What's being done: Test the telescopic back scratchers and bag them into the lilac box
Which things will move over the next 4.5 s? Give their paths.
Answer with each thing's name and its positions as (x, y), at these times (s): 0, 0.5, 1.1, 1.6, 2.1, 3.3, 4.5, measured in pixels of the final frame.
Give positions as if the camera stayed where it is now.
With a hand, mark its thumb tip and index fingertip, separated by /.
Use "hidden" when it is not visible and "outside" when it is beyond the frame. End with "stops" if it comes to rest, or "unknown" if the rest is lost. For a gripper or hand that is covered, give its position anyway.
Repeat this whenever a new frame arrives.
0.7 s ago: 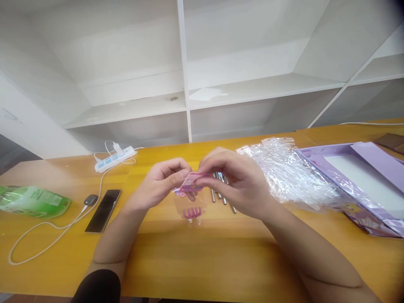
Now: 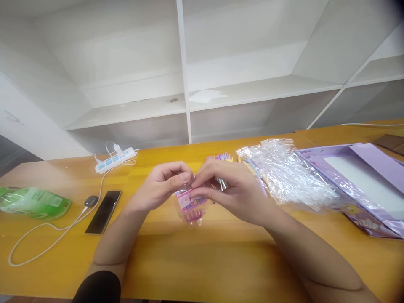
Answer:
pink label card: (191, 199) (190, 183) (189, 196) (186, 206) (193, 201) (188, 157) (132, 140)
pink back scratcher in clear bag: (193, 211) (191, 208) (196, 212) (186, 217) (193, 210) (185, 189) (165, 173)
left hand: (191, 175)/(187, 186) (187, 178)/(192, 185) (190, 178)/(188, 188) (191, 177)/(190, 175) (177, 166)/(189, 170) (192, 162)/(192, 183) (125, 136)/(143, 146)
right hand: (192, 191)/(197, 190) (199, 183)/(204, 178) (202, 192)/(198, 191) (202, 205)/(191, 202) (196, 189)/(190, 172) (198, 166)/(193, 160) (198, 209)/(194, 190)

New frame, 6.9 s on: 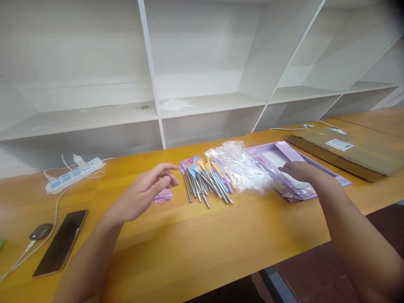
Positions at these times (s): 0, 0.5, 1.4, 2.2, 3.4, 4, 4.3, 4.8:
yellow telescopic back scratcher: hidden hidden (195, 168) (163, 155) (141, 152) (144, 150) (145, 150) (209, 128)
left hand: (168, 178)/(179, 171) (169, 180)/(177, 179) (192, 183)/(194, 179) (173, 165)/(175, 168) (158, 160)/(161, 161) (160, 159)/(160, 160) (161, 161)/(162, 162) (183, 186)/(184, 185)
right hand: (276, 162)/(285, 170) (217, 160)/(222, 165) (195, 157)/(202, 167) (212, 167)/(219, 170) (181, 183)/(195, 187) (178, 184)/(192, 188) (177, 184)/(189, 189) (178, 176)/(176, 181)

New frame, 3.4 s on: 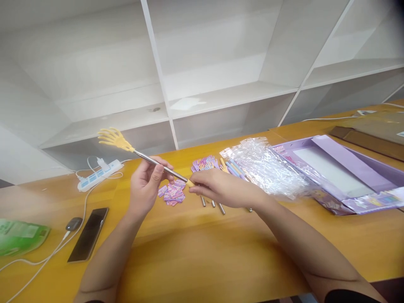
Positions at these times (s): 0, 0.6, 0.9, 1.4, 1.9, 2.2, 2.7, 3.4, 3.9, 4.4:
yellow telescopic back scratcher: (145, 157) (149, 155) (149, 155) (218, 128) (219, 148) (204, 160) (195, 171) (199, 177) (194, 182) (197, 181)
yellow handle grip: (191, 184) (189, 184) (188, 185) (186, 182) (172, 173) (154, 173) (137, 182) (162, 185) (168, 187) (172, 186)
left hand: (162, 165)/(165, 165) (164, 164)/(166, 164) (165, 166)/(167, 166) (190, 192)/(191, 191) (173, 177)/(173, 184) (149, 167)/(155, 166) (128, 171)/(138, 179) (157, 172)/(160, 182) (161, 173)/(163, 186) (168, 173)/(172, 180)
right hand: (187, 189)/(204, 193) (185, 189)/(200, 194) (184, 189)/(197, 195) (183, 182)/(183, 187) (268, 116)/(248, 118) (239, 132)/(229, 148) (216, 156)/(215, 165) (212, 155)/(204, 173) (203, 164)/(197, 181) (208, 164)/(198, 176)

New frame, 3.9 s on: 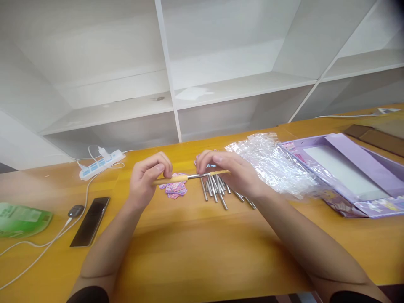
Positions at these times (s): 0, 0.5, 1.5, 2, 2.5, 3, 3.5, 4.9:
yellow telescopic back scratcher: (199, 176) (203, 175) (190, 169) (189, 146) (199, 127) (220, 113) (220, 115) (195, 143)
yellow handle grip: (171, 179) (176, 179) (153, 172) (124, 155) (84, 145) (58, 143) (59, 144) (140, 155)
left hand: (164, 165)/(166, 178) (171, 165)/(176, 173) (176, 174)/(185, 168) (152, 154)/(158, 153) (111, 141)/(111, 141) (92, 142)/(88, 138) (91, 141)/(74, 143) (166, 153)/(164, 153)
right hand: (211, 156)/(203, 175) (217, 156)/(205, 170) (207, 168)/(194, 168) (228, 142)/(224, 145) (291, 104)/(289, 112) (360, 92)/(358, 89) (352, 96)/(351, 89) (222, 143)/(213, 142)

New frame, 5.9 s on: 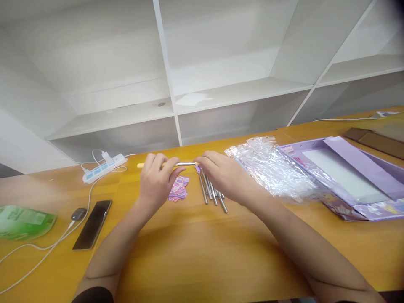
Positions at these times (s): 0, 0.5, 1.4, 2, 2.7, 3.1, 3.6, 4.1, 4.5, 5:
yellow telescopic back scratcher: (188, 164) (182, 147) (202, 129) (196, 135) (208, 133) (194, 160) (194, 174) (188, 167) (188, 170) (185, 146)
yellow handle grip: (155, 165) (116, 153) (58, 152) (85, 152) (84, 156) (130, 166) (157, 171) (145, 167) (144, 170) (122, 150)
left hand: (182, 166)/(178, 163) (148, 153)/(145, 150) (89, 150)/(86, 151) (121, 148)/(117, 149) (119, 150)/(117, 148) (170, 164)/(165, 162) (194, 176)/(192, 174) (180, 168)/(185, 163) (178, 169)/(183, 168) (146, 151)/(150, 148)
right hand: (204, 165)/(198, 166) (230, 143)/(216, 144) (322, 105)/(308, 111) (270, 128)/(264, 125) (290, 124)/(286, 122) (230, 156)/(227, 156) (200, 178)/(201, 181) (199, 169)/(202, 166) (201, 170)/(204, 172) (233, 140)/(227, 144)

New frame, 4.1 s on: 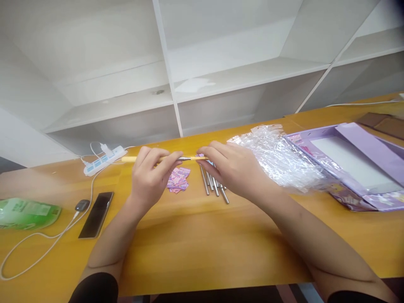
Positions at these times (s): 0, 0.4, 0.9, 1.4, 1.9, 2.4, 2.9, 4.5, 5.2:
yellow telescopic back scratcher: (187, 158) (187, 161) (183, 136) (196, 120) (208, 112) (195, 120) (191, 142) (183, 150) (185, 154)
yellow handle grip: (140, 159) (139, 162) (115, 141) (62, 140) (50, 145) (78, 144) (128, 154) hidden hidden
clear plastic bag: hidden hidden hidden hidden hidden hidden hidden (284, 140) (276, 120)
left hand: (178, 160)/(184, 155) (177, 160)/(182, 160) (141, 142)/(146, 139) (91, 138)/(98, 137) (84, 140)/(87, 134) (113, 140)/(115, 138) (159, 150)/(161, 150) (178, 162)/(174, 168) (181, 165)/(178, 169)
right hand: (199, 160)/(202, 157) (201, 162)/(204, 163) (236, 128)/(230, 133) (308, 94)/(297, 99) (342, 90)/(332, 84) (288, 102)/(275, 104) (232, 135)/(219, 137) (286, 136)/(285, 138) unknown

